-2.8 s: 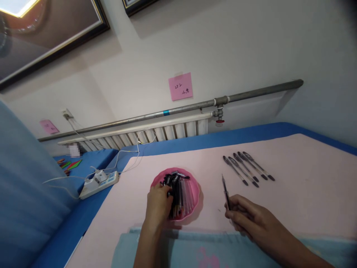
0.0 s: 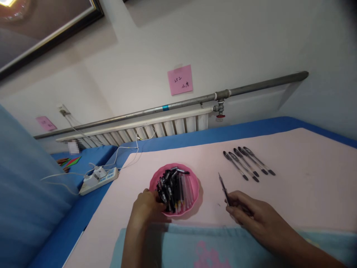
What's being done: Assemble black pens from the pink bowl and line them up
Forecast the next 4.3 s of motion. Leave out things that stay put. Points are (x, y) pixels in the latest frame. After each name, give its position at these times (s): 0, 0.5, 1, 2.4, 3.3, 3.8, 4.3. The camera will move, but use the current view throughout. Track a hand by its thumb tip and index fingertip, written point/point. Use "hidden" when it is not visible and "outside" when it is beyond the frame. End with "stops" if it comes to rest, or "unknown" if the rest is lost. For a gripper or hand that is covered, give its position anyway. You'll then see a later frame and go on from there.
black pen with clear barrel: (227, 197) (228, 197) (256, 189) (256, 192) (253, 194) (249, 191) (249, 190)
small black pen end plug: hidden hidden (216, 203) (227, 203) (226, 204) hidden hidden
right hand: (227, 205)/(233, 211) (227, 204)/(234, 210) (243, 194)/(242, 193) (239, 193)/(241, 199) (235, 194)/(238, 200) (234, 192)/(234, 198) (232, 194)/(233, 197)

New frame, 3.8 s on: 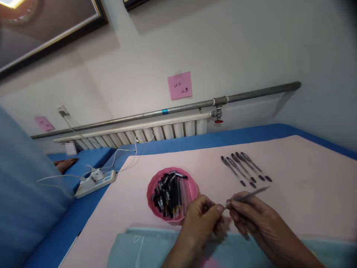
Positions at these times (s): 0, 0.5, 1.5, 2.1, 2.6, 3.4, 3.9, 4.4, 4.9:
black pen with clear barrel: (245, 197) (245, 197) (243, 199) (242, 200) (243, 199) (242, 201) (249, 205) (245, 207) (239, 207)
small black pen end plug: hidden hidden (225, 213) (224, 214) (224, 214) (224, 215) (231, 219) (232, 226) (225, 222)
black rubber pen grip: hidden hidden hidden hidden hidden hidden (211, 206) (208, 196) (170, 183)
clear pen cap with black clip: hidden hidden hidden hidden hidden (165, 184) (224, 204) (222, 210) hidden
left hand: (225, 202)/(217, 212) (224, 205)/(222, 219) (170, 192)/(168, 192) (167, 188)/(169, 192) (168, 190)/(168, 192) (166, 186)/(167, 185) (219, 210)/(211, 207) (212, 198)/(210, 194) (171, 181)/(171, 179)
right hand: (231, 198)/(231, 204) (229, 200)/(229, 203) (234, 197)/(232, 204) (233, 198)/(233, 205) (233, 199)/(233, 204) (231, 198)/(231, 205) (233, 198)/(230, 197) (228, 203)/(230, 205) (226, 209)/(221, 206)

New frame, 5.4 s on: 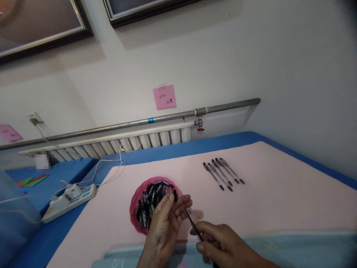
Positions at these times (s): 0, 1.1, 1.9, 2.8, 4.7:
black pen with clear barrel: (199, 236) (201, 233) (205, 230) (201, 226) (214, 206)
small black pen end plug: hidden (215, 265) (221, 261) (217, 249) hidden
black rubber pen grip: (175, 196) (187, 200) (193, 207) (186, 206) (202, 192)
left hand: (174, 193)/(178, 196) (185, 198)/(188, 201) (192, 201)/(193, 204) (183, 196)/(186, 198) (137, 197)/(140, 197)
right hand: (198, 245)/(204, 251) (197, 239)/(197, 244) (201, 234)/(198, 228) (202, 231)/(204, 236) (209, 204)/(206, 208)

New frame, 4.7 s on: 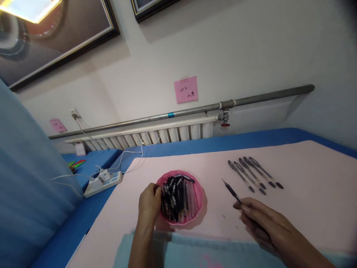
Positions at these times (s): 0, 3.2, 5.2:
left hand: (159, 187)/(162, 188) (158, 190)/(164, 186) (156, 188)/(155, 193)

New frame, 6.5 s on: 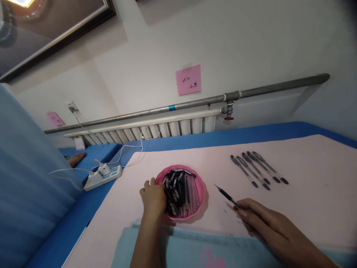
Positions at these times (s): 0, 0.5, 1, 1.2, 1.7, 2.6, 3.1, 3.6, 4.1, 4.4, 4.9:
black pen with clear barrel: (241, 209) (241, 212) (238, 219) (238, 220) (240, 221) (236, 221) (237, 219) (228, 216) (226, 213) (224, 213) (227, 213)
black rubber pen grip: (225, 194) (224, 198) (218, 209) (218, 208) (217, 211) (221, 206) (221, 204) (213, 201) (211, 197) (208, 197) (208, 196)
small pen tip cone: hidden (180, 190) (207, 201) (207, 202) (210, 207) (213, 197) (213, 194) (206, 192) (203, 190) (200, 188) (200, 188)
left hand: (162, 192)/(165, 189) (178, 183)/(178, 183) (208, 201)/(206, 199) (206, 200)/(205, 199) (214, 207)/(210, 206) (219, 198)/(213, 196) (217, 195)/(212, 197) (210, 189)/(205, 194) (206, 186)/(200, 192) stops
right hand: (236, 209)/(238, 217) (236, 210)/(236, 219) (238, 223)/(230, 226) (238, 221)/(230, 225) (238, 224)/(230, 224) (232, 219)/(230, 230) (232, 213)/(236, 225) (229, 217)/(233, 227) (228, 220)/(234, 226) (226, 221)/(232, 225) (231, 217)/(235, 229)

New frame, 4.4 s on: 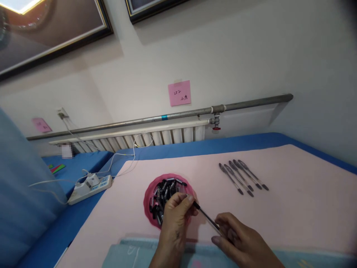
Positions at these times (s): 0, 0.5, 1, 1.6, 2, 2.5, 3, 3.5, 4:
black pen with clear barrel: (211, 221) (214, 221) (211, 226) (226, 215) (224, 216) stops
black rubber pen grip: (196, 205) (196, 204) (197, 209) (220, 191) (216, 192) (215, 193) stops
small pen tip cone: (189, 197) (189, 197) (190, 200) (217, 181) (213, 182) (211, 183) stops
left hand: (193, 195)/(190, 200) (192, 195)/(189, 199) (194, 197)/(192, 203) (158, 201)/(161, 202) (154, 200)/(159, 201) (162, 199)/(164, 201) (168, 201)/(167, 207) (165, 188)/(163, 190) (170, 188)/(167, 189)
right hand: (213, 230)/(218, 233) (217, 225)/(221, 238) (214, 235)/(219, 246) (226, 223)/(227, 223) (225, 224)/(226, 227) (224, 223)/(226, 225) (224, 224)/(228, 227) stops

